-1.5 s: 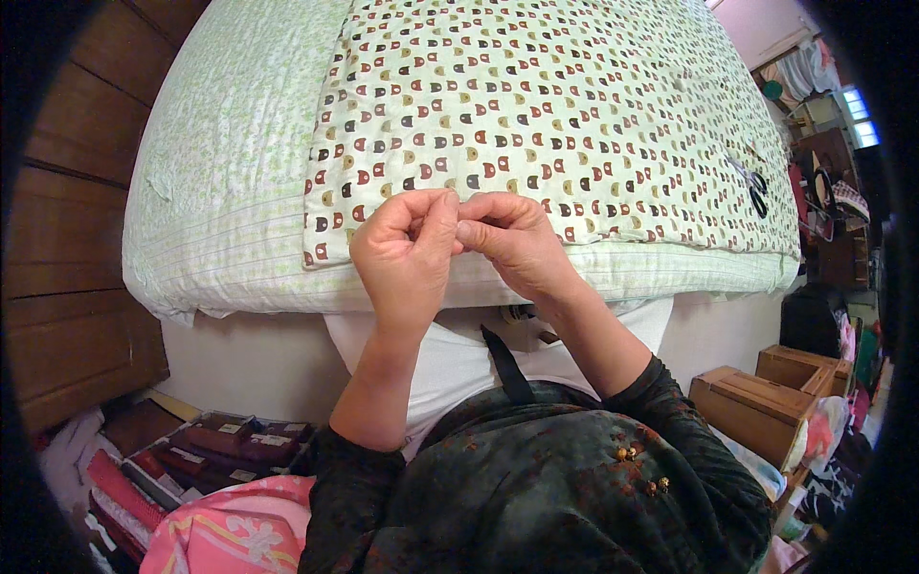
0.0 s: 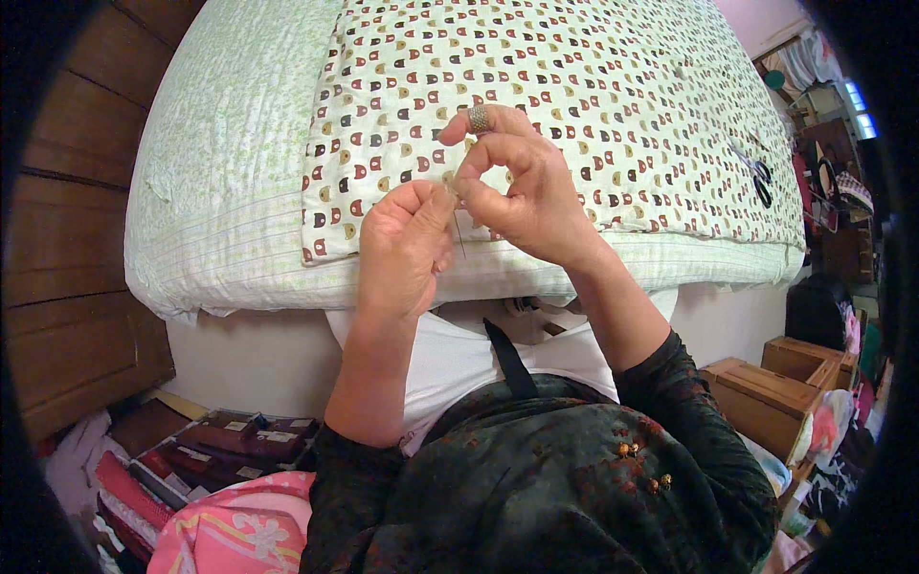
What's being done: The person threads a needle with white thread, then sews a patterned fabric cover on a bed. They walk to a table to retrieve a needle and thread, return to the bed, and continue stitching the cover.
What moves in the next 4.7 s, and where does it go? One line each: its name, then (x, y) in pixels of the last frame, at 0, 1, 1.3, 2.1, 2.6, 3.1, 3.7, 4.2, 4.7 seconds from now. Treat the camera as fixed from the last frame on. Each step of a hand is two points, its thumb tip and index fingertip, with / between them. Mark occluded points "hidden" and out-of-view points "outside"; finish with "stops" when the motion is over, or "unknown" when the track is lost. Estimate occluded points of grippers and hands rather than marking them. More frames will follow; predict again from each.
sewing needle: (459, 232) (456, 200) (454, 203) (456, 202) (464, 188) (453, 191) (463, 198) stops
white thread: (452, 187) (453, 196) (450, 197) (454, 205) (438, 201) (447, 202) (456, 201) stops
left hand: (443, 187)/(451, 201) (441, 190)/(444, 195) (445, 197)/(452, 201) (448, 209)/(447, 210) (428, 205)/(427, 207) (442, 202)/(441, 212) (450, 207)/(448, 213) stops
right hand: (467, 180)/(478, 180) (466, 199)/(468, 202) (459, 192)/(450, 184) (461, 185)/(470, 201) (468, 190)/(464, 202) (464, 211)/(453, 217) (470, 212)/(460, 213) stops

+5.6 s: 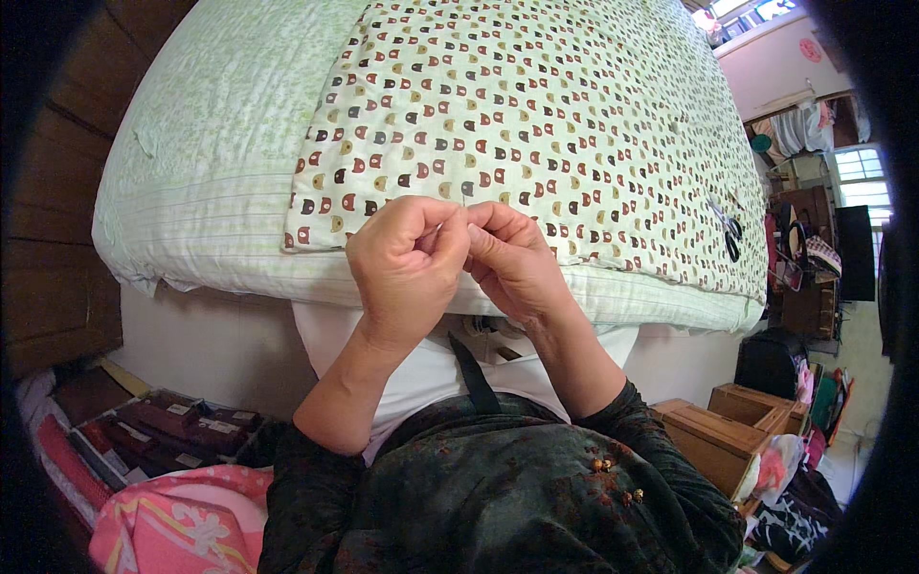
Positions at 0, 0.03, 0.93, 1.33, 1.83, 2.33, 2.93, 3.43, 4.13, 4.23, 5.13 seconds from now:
sewing needle: (465, 208) (465, 208) (464, 214) (475, 212) (506, 197) (490, 218) (493, 210) (481, 209) (497, 195) stops
white thread: (462, 208) (463, 208) (460, 209) (472, 217) (503, 206) (494, 226) (472, 214) (478, 215) (492, 201) stops
left hand: (453, 215)/(449, 222) (453, 215)/(449, 222) (449, 210)/(449, 213) (463, 224)/(463, 228) (506, 225)/(508, 190) (487, 229)/(487, 231) (461, 210)/(458, 217) (474, 217)/(467, 228) (486, 205)/(480, 215) stops
right hand: (471, 225)/(462, 224) (470, 224)/(462, 224) (474, 223)/(472, 211) (485, 191)/(484, 205) (508, 198)/(517, 214) (500, 214)/(502, 232) (500, 216)/(483, 221) (489, 228)/(479, 233) (504, 212)/(493, 221) stops

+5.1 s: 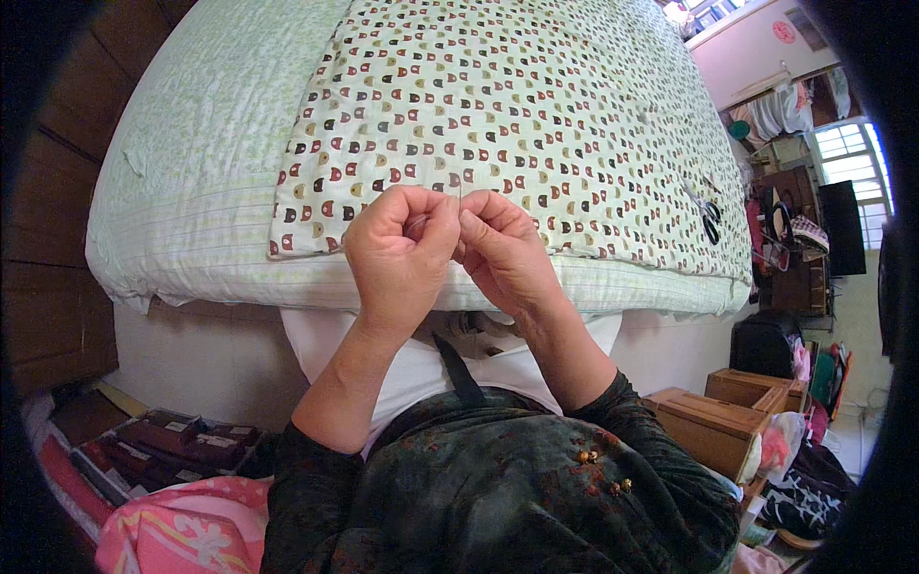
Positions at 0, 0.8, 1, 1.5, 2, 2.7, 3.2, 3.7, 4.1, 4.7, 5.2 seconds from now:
sewing needle: (459, 195) (461, 194) (460, 195) (463, 194) (455, 199) (475, 178) (454, 196) (448, 197) stops
white thread: (454, 198) (455, 197) (455, 198) (455, 198) (453, 205) (430, 197) (446, 200) stops
left hand: (447, 202)/(441, 211) (449, 198)/(449, 208) (441, 201)/(442, 209) (447, 200)/(448, 209) (450, 213)/(448, 216) (419, 200)/(416, 203) (438, 205)/(435, 208) (438, 204)/(435, 208) unknown
right hand: (468, 209)/(458, 214) (467, 212)/(458, 214) (466, 212)/(456, 215) (467, 208)/(463, 213) (470, 192)/(467, 205) (482, 187)/(463, 197) (461, 212)/(451, 218) (460, 218)/(447, 221) stops

